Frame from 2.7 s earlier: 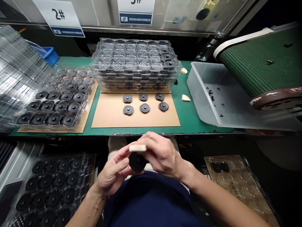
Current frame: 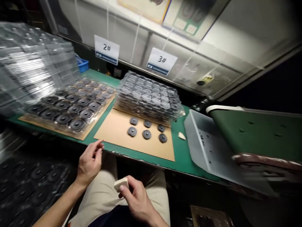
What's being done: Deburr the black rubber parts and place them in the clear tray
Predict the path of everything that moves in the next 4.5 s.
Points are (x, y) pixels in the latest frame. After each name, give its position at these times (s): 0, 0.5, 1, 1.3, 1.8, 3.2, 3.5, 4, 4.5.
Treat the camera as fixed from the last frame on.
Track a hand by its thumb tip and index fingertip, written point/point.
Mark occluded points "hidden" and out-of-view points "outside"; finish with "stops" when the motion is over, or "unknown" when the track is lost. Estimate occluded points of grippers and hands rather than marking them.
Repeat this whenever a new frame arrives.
cream wedge-shaped deburring tool: (121, 184) (132, 183) (141, 181) (149, 177) (158, 171) (161, 178) (162, 179) (160, 182) (156, 186)
black rubber disc: (132, 132) (134, 132) (135, 172) (138, 180) (135, 171) (137, 173) (137, 174) (139, 175) (134, 175)
left hand: (100, 149)/(102, 141) (140, 133)/(138, 127) (139, 166)/(137, 164) (142, 183)/(142, 165) (142, 173)/(140, 157) (146, 177)/(142, 157) (146, 178)/(143, 157) (149, 181)/(146, 159) (135, 167)/(139, 158)

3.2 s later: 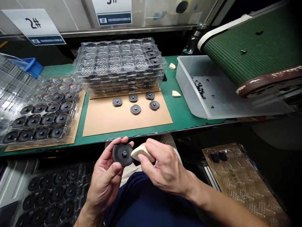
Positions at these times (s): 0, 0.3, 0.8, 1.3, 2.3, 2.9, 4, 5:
cream wedge-shaped deburring tool: (141, 153) (142, 154) (141, 157) (138, 162) (140, 162) (138, 157) (125, 156) (125, 153)
black rubber disc: (123, 154) (123, 155) (126, 156) (124, 156) (126, 157) (127, 162) (127, 164) (121, 158)
left hand: (119, 160)/(118, 139) (119, 161)/(118, 140) (124, 163)/(121, 140) (111, 152)/(119, 140) (118, 149)/(124, 142) (120, 150)/(132, 147) (121, 146)/(132, 150) (113, 148)/(125, 145)
right hand: (143, 159)/(151, 167) (143, 159)/(150, 166) (142, 160)/(149, 167) (140, 162)/(149, 168) (142, 159)/(148, 165) (140, 160)/(143, 164) (132, 157)/(128, 155) (129, 153)/(128, 156)

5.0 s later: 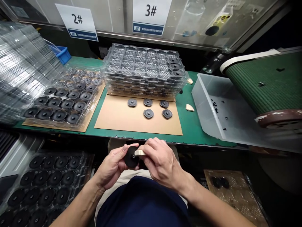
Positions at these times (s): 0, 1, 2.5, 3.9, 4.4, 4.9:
cream wedge-shaped deburring tool: (140, 153) (136, 150) (138, 155) (148, 136) (158, 126) (159, 126)
black rubber disc: (132, 157) (131, 146) (134, 162) (122, 140) (61, 78) (70, 77)
left hand: (130, 145)/(139, 145) (131, 154)/(126, 137) (134, 154)/(132, 143) (119, 135)/(120, 137) (59, 75)/(55, 74) (72, 72)/(70, 71)
right hand: (145, 154)/(142, 157) (136, 151)/(142, 158) (142, 159)/(142, 160) (148, 137)/(146, 138) (157, 129)/(156, 126) (158, 128)/(157, 125)

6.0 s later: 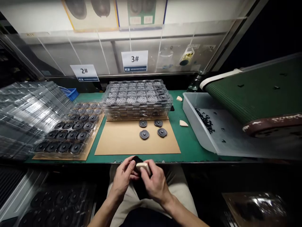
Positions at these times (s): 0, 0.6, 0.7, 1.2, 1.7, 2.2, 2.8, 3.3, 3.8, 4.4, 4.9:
cream wedge-shaped deburring tool: (143, 167) (151, 163) (146, 173) (144, 180) (148, 168) (146, 173) (143, 180) (144, 185) (138, 177) (136, 181) (135, 176)
black rubber disc: (136, 165) (129, 170) (129, 171) (130, 176) (127, 171) (128, 173) (130, 177) (130, 180) (132, 188) (133, 192) (133, 184)
left hand: (135, 162)/(136, 158) (130, 176)/(128, 158) (132, 177)/(129, 158) (134, 185)/(130, 160) (128, 175)/(126, 158) (132, 181)/(126, 158) (125, 174)/(128, 161) (125, 169)/(134, 166) (128, 172)/(139, 171) (130, 174)/(140, 183) (128, 168)/(137, 172)
right hand: (141, 169)/(141, 168) (150, 164)/(151, 168) (148, 172)/(149, 178) (145, 178)/(150, 186) (148, 169)/(154, 177) (145, 177)/(148, 186) (144, 178)/(150, 186) (145, 182)/(151, 190) (142, 181)/(143, 182) (141, 185)/(138, 182) (139, 180)/(137, 178)

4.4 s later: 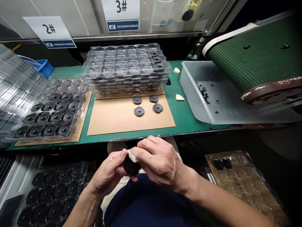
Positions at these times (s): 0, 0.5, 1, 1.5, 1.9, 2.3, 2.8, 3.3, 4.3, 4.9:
cream wedge-shaped deburring tool: (133, 156) (131, 151) (131, 149) (126, 164) (135, 146) (135, 148) (133, 146) (127, 148) (139, 147) (132, 145)
black rubber disc: (131, 165) (129, 158) (127, 154) (124, 168) (119, 152) (117, 149) (114, 148) (122, 158) (123, 155) (113, 152)
left hand: (127, 150)/(137, 157) (123, 144)/(133, 147) (122, 142)/(132, 143) (125, 147)/(136, 153) (121, 149)/(125, 139) (119, 148)/(122, 139) (117, 153)/(110, 136) (121, 157)/(125, 142) (133, 154)/(128, 138) (122, 142)/(125, 139)
right hand: (138, 159)/(135, 156) (136, 154)/(134, 153) (136, 151)/(133, 151) (133, 160)/(127, 157) (135, 148)/(136, 152) (131, 150)/(135, 155) (131, 146)/(135, 152) (130, 148)/(125, 146) (138, 147)/(136, 147) (130, 146)/(130, 146)

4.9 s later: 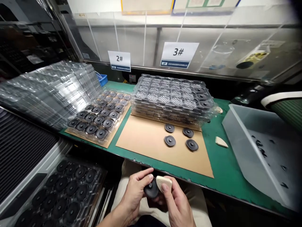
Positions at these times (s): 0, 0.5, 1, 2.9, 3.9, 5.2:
cream wedge-shaped deburring tool: (164, 183) (175, 155) hidden (181, 179) (180, 208) (180, 207)
black rubber disc: (151, 187) (111, 122) (98, 101) hidden (122, 118) (122, 118)
black rubber disc: (170, 141) (170, 141) (170, 141) (151, 178) (151, 186) (151, 190)
right hand: (164, 184)/(159, 181) (174, 157)/(173, 154) unknown

